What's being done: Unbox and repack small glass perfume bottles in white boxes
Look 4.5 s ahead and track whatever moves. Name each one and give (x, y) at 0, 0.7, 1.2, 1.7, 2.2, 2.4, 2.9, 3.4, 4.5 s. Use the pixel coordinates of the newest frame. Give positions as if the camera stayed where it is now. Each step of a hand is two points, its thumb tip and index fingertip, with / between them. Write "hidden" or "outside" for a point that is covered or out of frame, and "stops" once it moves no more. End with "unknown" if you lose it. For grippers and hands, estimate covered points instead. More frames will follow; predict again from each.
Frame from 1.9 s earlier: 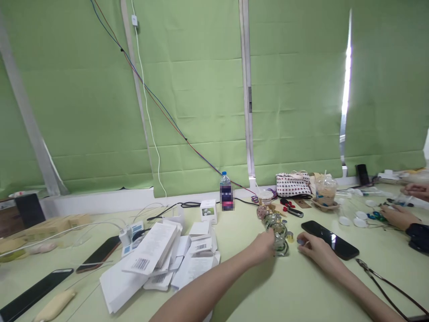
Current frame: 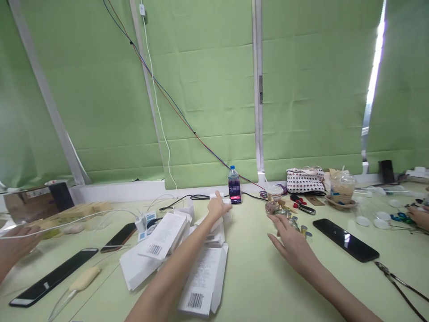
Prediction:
white perfume box: (223, 205) (252, 227) (276, 247) (276, 246) (270, 250) (266, 247) (270, 246) (266, 242) (257, 260)
flattened white box with barcode: (204, 279) (195, 297) (197, 300) (205, 291) (209, 285) stops
left hand: (230, 207)/(220, 195) (255, 205)/(244, 199) outside/(232, 269) (235, 270)/(227, 244) (267, 273)/(268, 223) (274, 265)/(273, 230) (267, 267)/(268, 238) (266, 263)/(262, 236) (257, 281)/(260, 252)
right hand: (272, 232)/(267, 217) (259, 228)/(257, 213) (284, 248)/(278, 233) (283, 246)/(278, 231) (282, 242)/(269, 234) (276, 235)/(270, 225) (274, 239)/(271, 224) (274, 242)/(274, 243) (303, 269)/(298, 269)

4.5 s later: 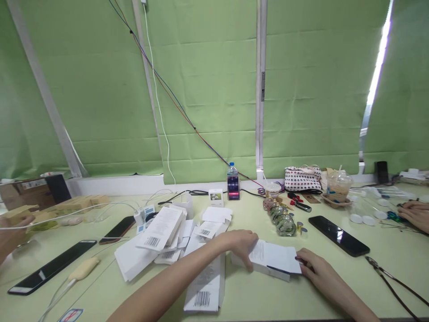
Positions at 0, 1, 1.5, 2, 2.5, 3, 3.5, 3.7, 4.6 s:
white perfume box: (253, 254) (240, 243) (240, 243) (240, 243) (240, 243) (240, 243) (240, 243) (244, 252) (248, 239)
round glass perfume bottle: hidden hidden (325, 270) (312, 257) (312, 244) (302, 236) (297, 237) stops
small silver bottle cap: hidden hidden hidden (329, 259) (324, 248) (319, 241) stops
white cardboard box insert: (282, 260) (282, 260) (282, 260) (282, 260) (282, 260) (282, 260) (282, 260) (277, 259) (302, 261)
left hand: (253, 273)/(257, 246) (317, 280)/(305, 258) (335, 293)/(319, 265) (328, 279)/(321, 260) (330, 267)/(312, 238) (304, 245)/(295, 230) (269, 240)/(268, 232) (273, 257)/(267, 245) (253, 235)/(252, 225)
right hand: (297, 263)/(292, 263) (310, 263)/(309, 268) (324, 262)/(324, 271) (331, 260)/(322, 259) (323, 251)/(319, 248) (316, 243)/(317, 243) (314, 245)/(309, 245) (290, 279)/(284, 272) (279, 256)/(274, 253)

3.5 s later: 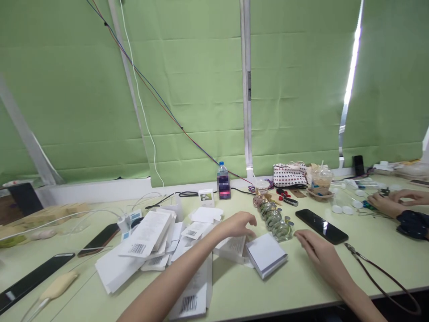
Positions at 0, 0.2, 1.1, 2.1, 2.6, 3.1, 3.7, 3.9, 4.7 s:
white perfume box: (231, 247) (234, 251) (237, 239) (241, 198) (245, 199) (255, 203) (280, 189) (273, 196) (229, 209)
white cardboard box insert: (266, 254) (264, 256) (286, 255) (279, 255) (279, 255) (279, 255) (285, 263) (274, 270) (250, 200)
left hand: (258, 238)/(257, 229) (262, 253)/(257, 242) (242, 234)/(242, 224) (248, 204)/(232, 195) (243, 202)/(234, 192) (247, 196)/(244, 193) (277, 267)/(267, 248) (265, 263)/(257, 253) (231, 211)/(228, 198)
right hand: (299, 239)/(295, 239) (278, 273)/(272, 267) (267, 252)/(262, 250) (259, 205)/(256, 201) (260, 204)/(262, 203) (268, 206)/(264, 202) (292, 193)/(291, 186) (286, 198)/(287, 196) (246, 215)/(251, 207)

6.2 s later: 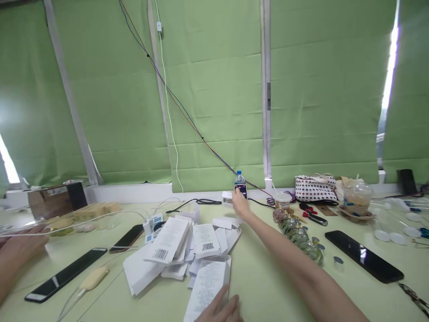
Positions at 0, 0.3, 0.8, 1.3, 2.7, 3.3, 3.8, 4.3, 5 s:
white perfume box: (229, 199) (253, 217) (266, 260) (274, 256) (275, 256) (281, 266) (279, 266) (257, 256) (250, 257)
round glass perfume bottle: hidden hidden hidden hidden hidden hidden (308, 285) (310, 290) (314, 298)
flattened white box with barcode: hidden (211, 279) (214, 263) stops
right hand: (231, 200)/(231, 194) (260, 214)/(256, 211) (274, 241)/(263, 244) (277, 246)/(271, 234) (285, 262)/(278, 272) (291, 272)/(283, 269) (323, 292)/(319, 292) unknown

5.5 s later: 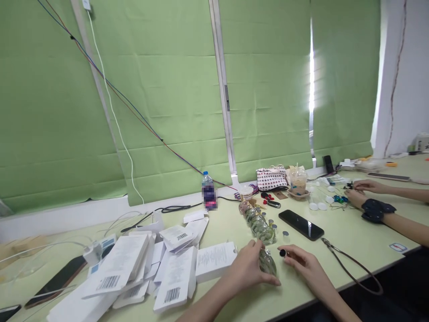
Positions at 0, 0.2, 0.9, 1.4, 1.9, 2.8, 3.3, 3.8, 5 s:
white perfume box: (215, 259) (215, 259) (215, 259) (215, 259) (232, 253) (180, 225) (207, 236) (209, 229) (224, 272)
round glass perfume bottle: (267, 263) (272, 258) (275, 245) (271, 248) stops
small silver bottle cap: (284, 253) (294, 248) (291, 241) (288, 239) (289, 246) stops
white cardboard box insert: hidden hidden hidden hidden hidden (219, 254) (219, 280) stops
left hand: (279, 286)/(266, 255) (270, 269)/(265, 259) (271, 255)/(270, 244) (268, 262)/(261, 249) (231, 275)/(232, 244) (175, 216)/(184, 214) (196, 225)/(209, 227) (201, 224)/(210, 224) (222, 300)/(221, 285)
right hand: (284, 256)/(279, 252) (291, 252)/(289, 248) (292, 246)/(288, 240) (292, 243)/(285, 234) (268, 250)/(262, 245) (240, 233)/(242, 228) (219, 243)/(217, 231) (225, 237)/(231, 241) (224, 268)/(226, 257)

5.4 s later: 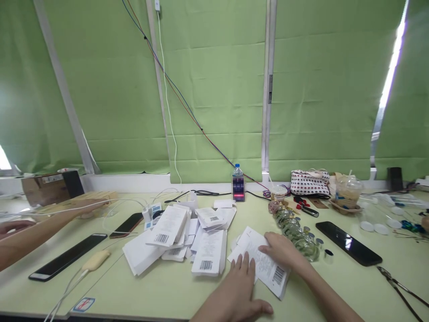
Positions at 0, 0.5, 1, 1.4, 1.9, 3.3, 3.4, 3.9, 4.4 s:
white perfume box: (263, 260) (261, 245) (255, 250) (251, 241) (249, 235) (262, 213) (262, 210) (258, 226) (257, 233)
white cardboard box insert: (260, 261) (260, 261) (260, 261) (260, 261) (260, 261) (260, 261) (250, 233) (259, 267) (264, 275)
left hand: (274, 316)/(254, 259) (259, 294)/(257, 252) (267, 314)/(263, 259) (265, 311)/(268, 282) (257, 298)/(263, 286) (273, 272)/(269, 253) (271, 260)/(267, 238) (254, 291)/(266, 288) (255, 288)/(270, 291)
right hand: (262, 246)/(267, 248) (267, 234)/(268, 222) (268, 234)/(266, 232) (267, 270)/(253, 238) (255, 238)/(257, 220) (277, 224)/(265, 209) (278, 223)/(266, 207) (274, 230)/(262, 219) (266, 239)/(256, 233)

